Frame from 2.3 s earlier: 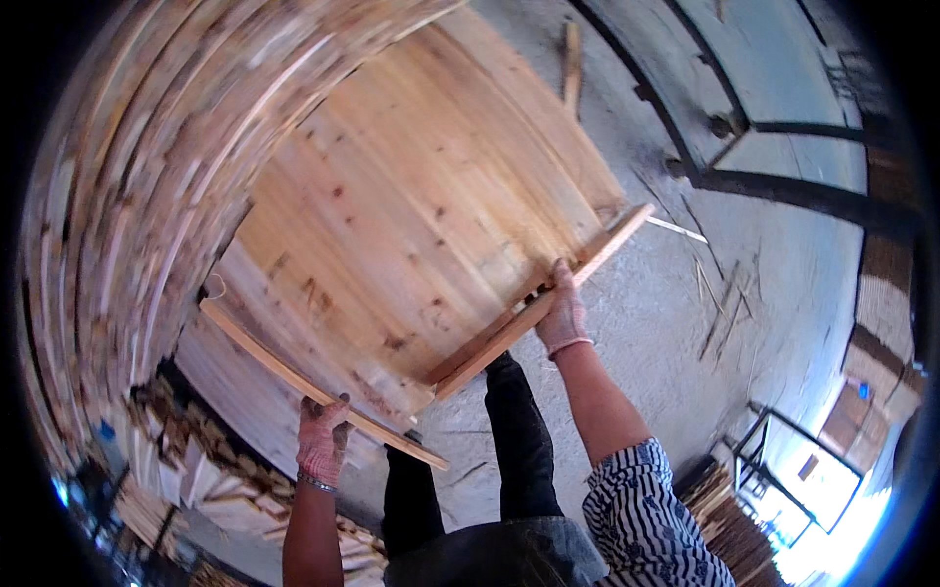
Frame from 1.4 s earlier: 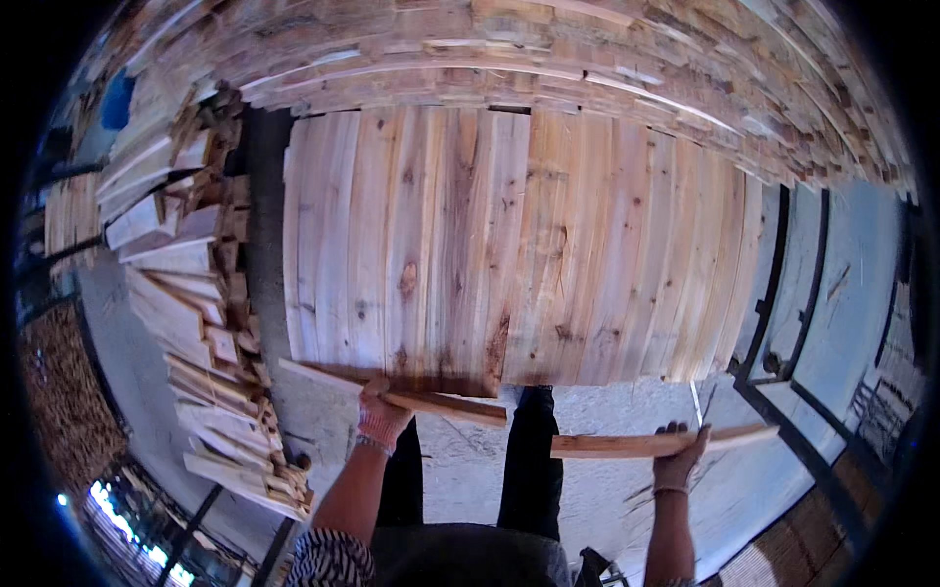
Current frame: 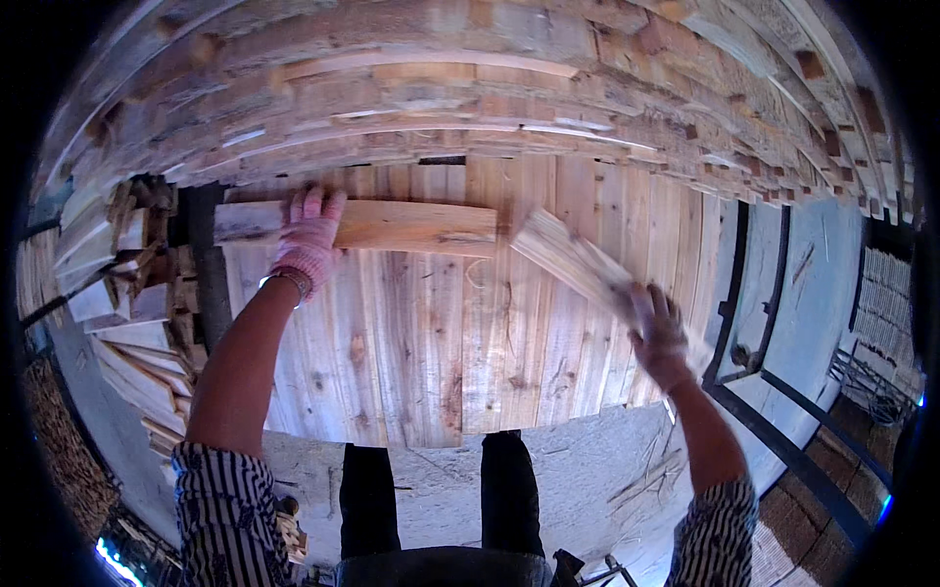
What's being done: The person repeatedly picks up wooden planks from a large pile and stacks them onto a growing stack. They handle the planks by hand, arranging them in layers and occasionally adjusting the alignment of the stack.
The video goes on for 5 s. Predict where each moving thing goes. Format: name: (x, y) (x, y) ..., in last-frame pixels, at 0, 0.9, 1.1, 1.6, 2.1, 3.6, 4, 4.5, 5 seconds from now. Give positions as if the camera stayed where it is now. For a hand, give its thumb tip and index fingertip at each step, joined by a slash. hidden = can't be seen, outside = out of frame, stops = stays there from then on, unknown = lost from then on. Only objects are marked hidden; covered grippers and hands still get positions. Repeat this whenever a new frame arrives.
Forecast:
orange-toned wooden plank: (357, 226) (347, 202) stops
pale wooden plank: (602, 279) (616, 217) stops
greyish-pink wooden plank: hidden hidden hidden (238, 550) (234, 535) (309, 530) (360, 421) (368, 415) (370, 411)
yellowish wooden plank: hidden hidden hidden hidden hidden (439, 376) (529, 339) (584, 369) (588, 387)
left hand: (337, 251)/(336, 191) (370, 263)/(331, 223) (397, 428)/(358, 397) (311, 546)/(307, 554) (292, 516)/(285, 531) (361, 511)/(309, 478) (403, 412)/(407, 388) (378, 409)/(385, 389) (374, 406)/(383, 385)
right hand: (636, 333)/(636, 286) (587, 279)/(589, 242) (502, 421)/(493, 378) (593, 448)/(598, 423) (361, 519)/(359, 492) (500, 468)/(497, 424) (568, 403)/(574, 348) (607, 399)/(607, 360) (610, 390)/(596, 367)

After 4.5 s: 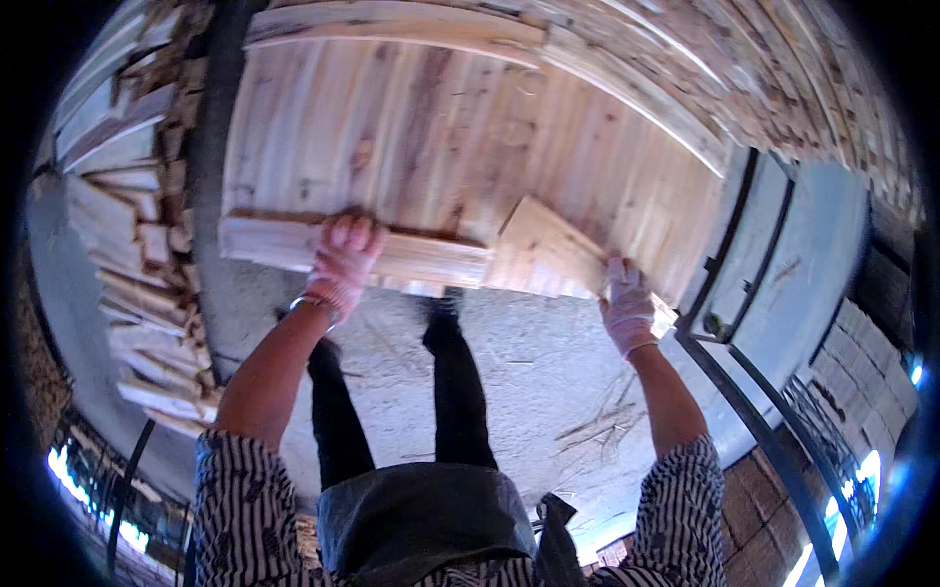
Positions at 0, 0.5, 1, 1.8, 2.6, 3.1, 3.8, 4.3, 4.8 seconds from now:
greyish-pink wooden plank: (355, 251) (359, 251) (336, 248) stops
yellowish wooden plank: (587, 261) (587, 285) (577, 291) stops
tan plank with a knot: hidden hidden hidden (211, 413) (208, 415) (202, 401) (199, 396) (229, 441) (314, 275)
whitish wooden plank: hidden hidden hidden (172, 396) (166, 393) (166, 383) (160, 376) (192, 412) (400, 243)
left hand: (366, 254)/(380, 231) (362, 250)/(378, 228) (429, 314)/(394, 268) (190, 422)/(205, 428) (190, 425)/(206, 419) (192, 417)/(202, 416) (184, 421)/(195, 406) (229, 487)/(236, 457) (294, 344)/(297, 291)
right hand: (603, 302)/(613, 257) (607, 296)/(598, 267) (544, 322)/(547, 278) (192, 390)/(192, 349) (191, 413)/(185, 371) (185, 404)/(186, 373) (178, 405)/(178, 362) (242, 466)/(249, 419) (397, 349)/(441, 300)

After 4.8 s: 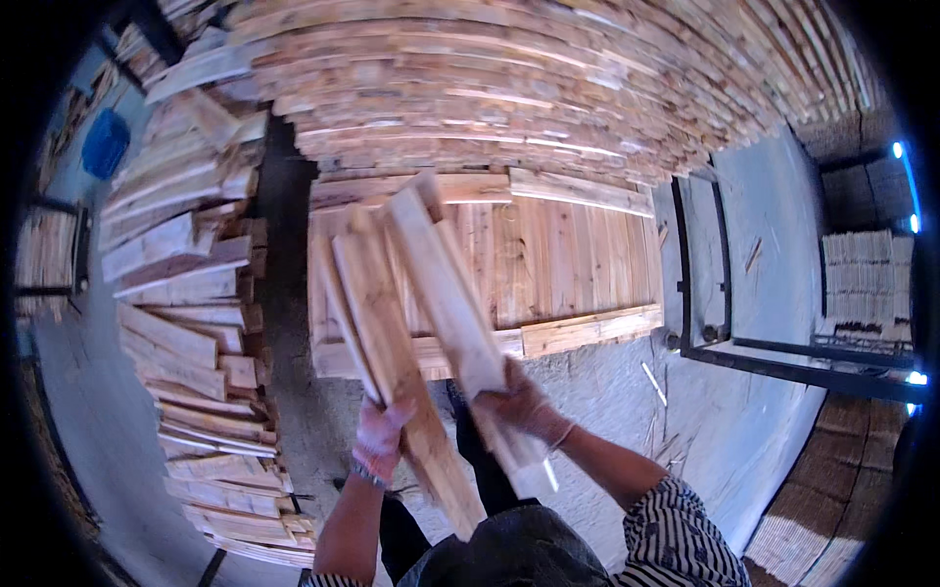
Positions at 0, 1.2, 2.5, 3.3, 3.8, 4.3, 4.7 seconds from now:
tan plank with a knot: (399, 367) (352, 270) (325, 258) (330, 249) stops
pinkish wooden plank: hidden (429, 273) (360, 271) (363, 254) stops
brownish wooden plank: hidden (484, 268) (390, 264) stops
whitish wooden plank: (461, 323) (569, 264) (569, 264) (568, 264) (491, 261) (428, 286) (428, 286)
light wooden plank: hidden hidden hidden (578, 262) (494, 254) (465, 267) (464, 270)
narrow pinkish-brown plank: hidden hidden hidden hidden (554, 231) (554, 231) (578, 256)
left hand: (409, 403)/(394, 376) (364, 309)/(321, 276) (331, 300)/(310, 277) (365, 311)/(311, 275) (370, 308)/(316, 272) (374, 309)/(320, 274) unknown
right hand: (475, 399)/(491, 361) (488, 284)/(499, 266) (397, 300)/(417, 267) (554, 296)/(589, 257) (471, 282)/(511, 240) (445, 284)/(473, 259) (550, 283)/(582, 260)

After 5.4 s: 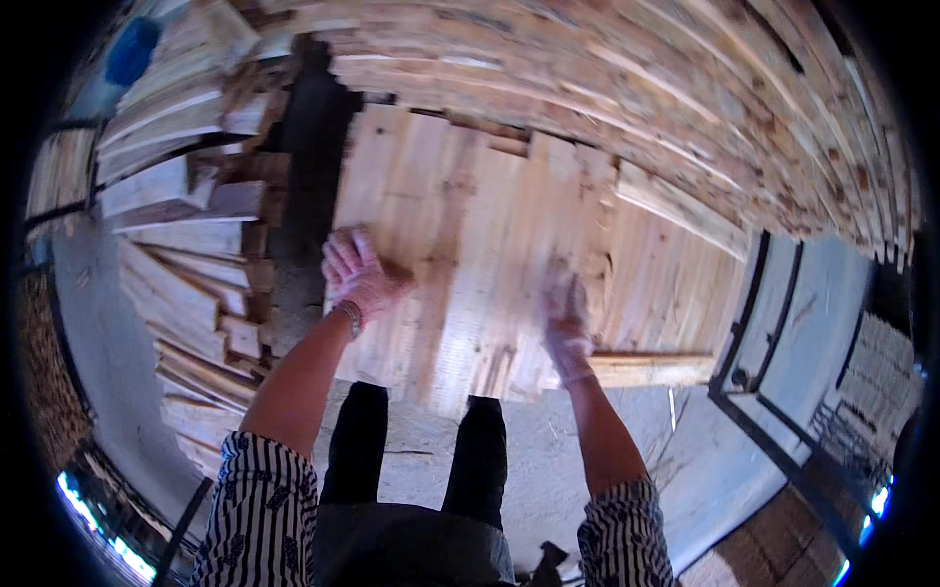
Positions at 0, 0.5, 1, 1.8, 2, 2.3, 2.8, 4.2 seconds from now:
brownish wooden plank: (442, 261) (431, 267) (448, 262) (459, 263) (460, 250) (460, 250) (460, 250) hidden
light wooden plank: (526, 267) (522, 260) (538, 258) (547, 266) (548, 255) (548, 255) (548, 255) hidden
narrow pinkish-brown plank: (573, 274) (560, 270) (576, 262) (586, 267) (584, 254) (583, 259) (583, 259) hidden
left hand: (397, 278)/(339, 231) (360, 325)/(334, 304) (363, 333)/(339, 305) (362, 286)/(339, 256) (363, 278)/(347, 254) (375, 285)/(339, 264) (364, 507)/(359, 503) (227, 420)/(232, 423)
right hand: (541, 297)/(570, 274) (539, 297)/(576, 285) (550, 253)/(601, 250) (545, 264)/(599, 258) (555, 260)/(599, 251) (559, 246)/(602, 236) (488, 283)/(514, 235) (226, 419)/(241, 372)

